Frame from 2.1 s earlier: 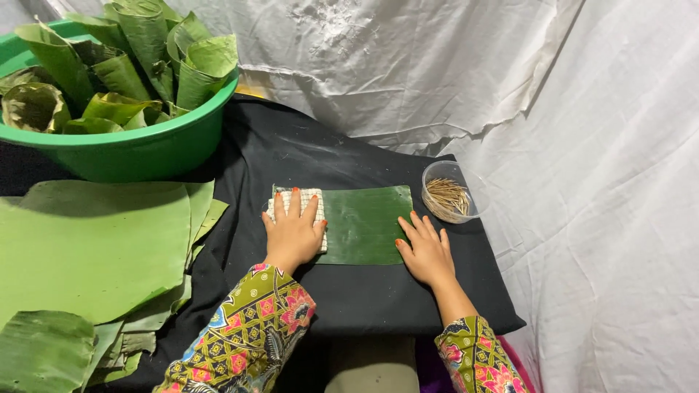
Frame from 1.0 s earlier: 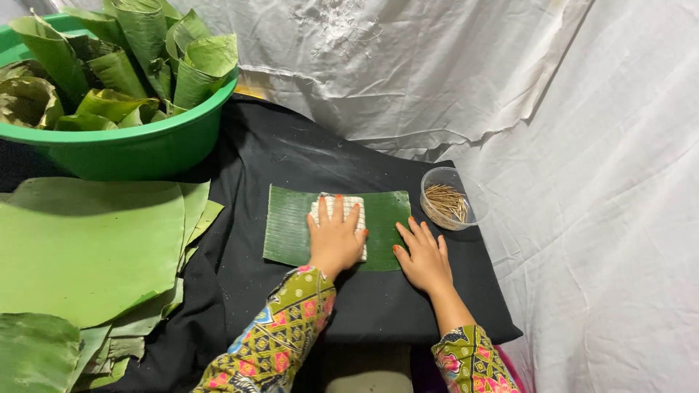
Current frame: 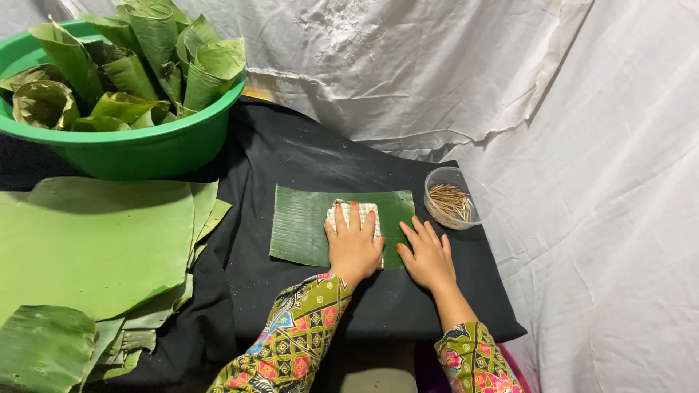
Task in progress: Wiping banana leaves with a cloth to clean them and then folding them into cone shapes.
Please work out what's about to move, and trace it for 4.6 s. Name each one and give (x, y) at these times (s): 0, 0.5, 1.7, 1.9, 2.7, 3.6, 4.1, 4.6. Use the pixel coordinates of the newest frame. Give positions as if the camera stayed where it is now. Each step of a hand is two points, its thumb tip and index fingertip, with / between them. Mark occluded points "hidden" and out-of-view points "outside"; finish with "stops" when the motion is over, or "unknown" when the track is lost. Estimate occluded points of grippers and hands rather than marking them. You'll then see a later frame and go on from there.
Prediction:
white checked cloth: (354, 235) (324, 230) (352, 236) (342, 234) (306, 230) (335, 230) (292, 221) (336, 230)
left hand: (381, 238)/(370, 214) (350, 233)/(340, 211) (378, 240)/(369, 216) (368, 238)/(359, 214) (334, 232)/(321, 210) (363, 233)/(353, 211) (315, 221)/(307, 200) (362, 233)/(351, 210)

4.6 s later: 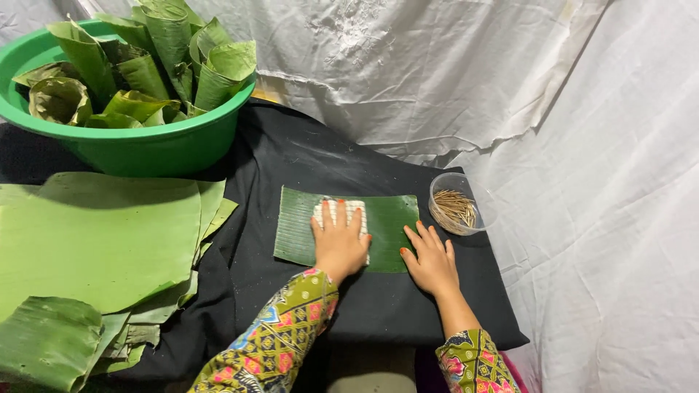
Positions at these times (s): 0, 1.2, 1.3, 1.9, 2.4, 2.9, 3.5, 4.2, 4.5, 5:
white checked cloth: (341, 231) (364, 240) (364, 240) (328, 235) (397, 231) (349, 225) (357, 224) (358, 222) (336, 222) (393, 231)
left hand: (367, 235)/(357, 212) (294, 240)/(286, 217) (296, 241)/(287, 217) (300, 243)/(289, 215) (300, 244)/(289, 215) (300, 243)/(281, 213) stops
right hand: (403, 247)/(406, 228) (397, 238)/(405, 226) (380, 234)/(389, 214) (315, 242)/(319, 213) (380, 233)/(390, 210) (332, 229)/(341, 205) (343, 229)/(350, 203) (340, 226)/(351, 203) (320, 225)/(329, 201) (378, 234)/(387, 211)

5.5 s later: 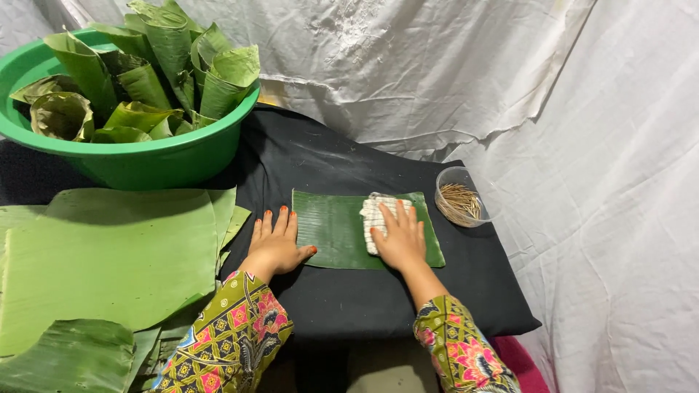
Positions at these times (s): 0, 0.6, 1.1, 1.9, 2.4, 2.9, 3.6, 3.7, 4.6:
white checked cloth: (389, 225) (352, 228) (410, 228) (346, 225) (403, 225) (378, 219) (387, 219) (396, 219) (352, 221)
right hand: (374, 230)/(382, 207) (341, 234)/(344, 207) (395, 232)/(403, 210) (332, 233)/(338, 206) (389, 230)/(396, 206) (360, 223)/(371, 201) (373, 223)/(380, 200) (382, 223)/(389, 200) (339, 227)/(345, 203)

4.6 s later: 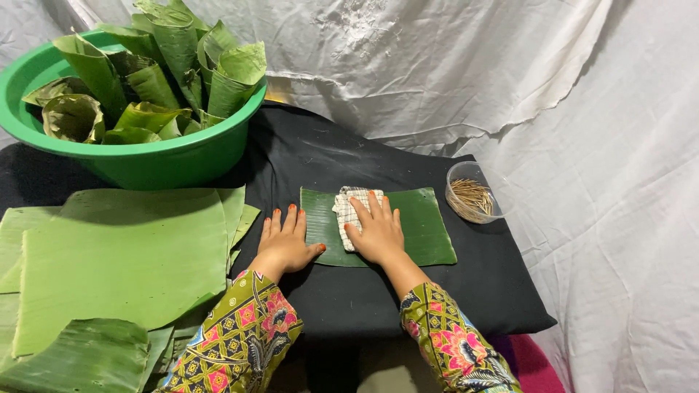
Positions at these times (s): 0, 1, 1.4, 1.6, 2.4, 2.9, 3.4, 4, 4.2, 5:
white checked cloth: (362, 219) (419, 228) (374, 226) (359, 230) (459, 256) (496, 265) (495, 264) (492, 264) (500, 271) (500, 271)
left hand: (322, 243)/(299, 213) (323, 241)/(300, 213) (316, 237)/(299, 213) (315, 237)/(299, 213) (316, 239)/(301, 213) (316, 239)/(301, 213) (312, 276)/(319, 235) (309, 251)/(315, 249) (308, 249)/(317, 247) (301, 229)/(307, 224)
right hand: (348, 225)/(354, 200) (403, 233)/(412, 209) (358, 231)/(365, 206) (338, 242)/(348, 210) (452, 263)/(447, 235) (482, 272)/(491, 245) (479, 265)/(490, 244) (473, 267)/(483, 241) (429, 269)/(437, 242) (460, 255)/(448, 244)

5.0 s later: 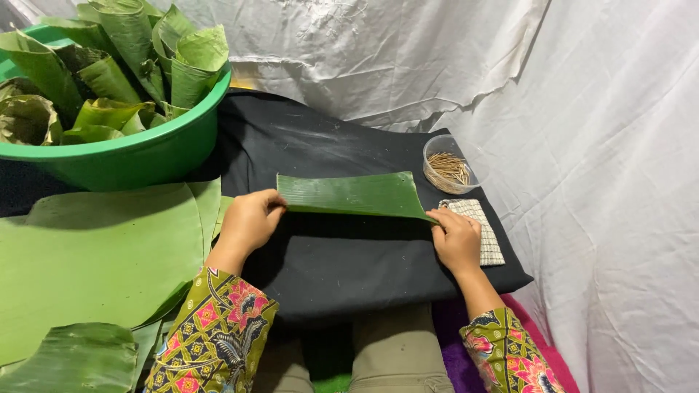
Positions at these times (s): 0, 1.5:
dark green rectangular banana leaf: (352, 198) (372, 206)
left hand: (279, 213)/(285, 209) (273, 184)/(276, 174)
right hand: (436, 224)/(424, 215) (476, 201)/(472, 192)

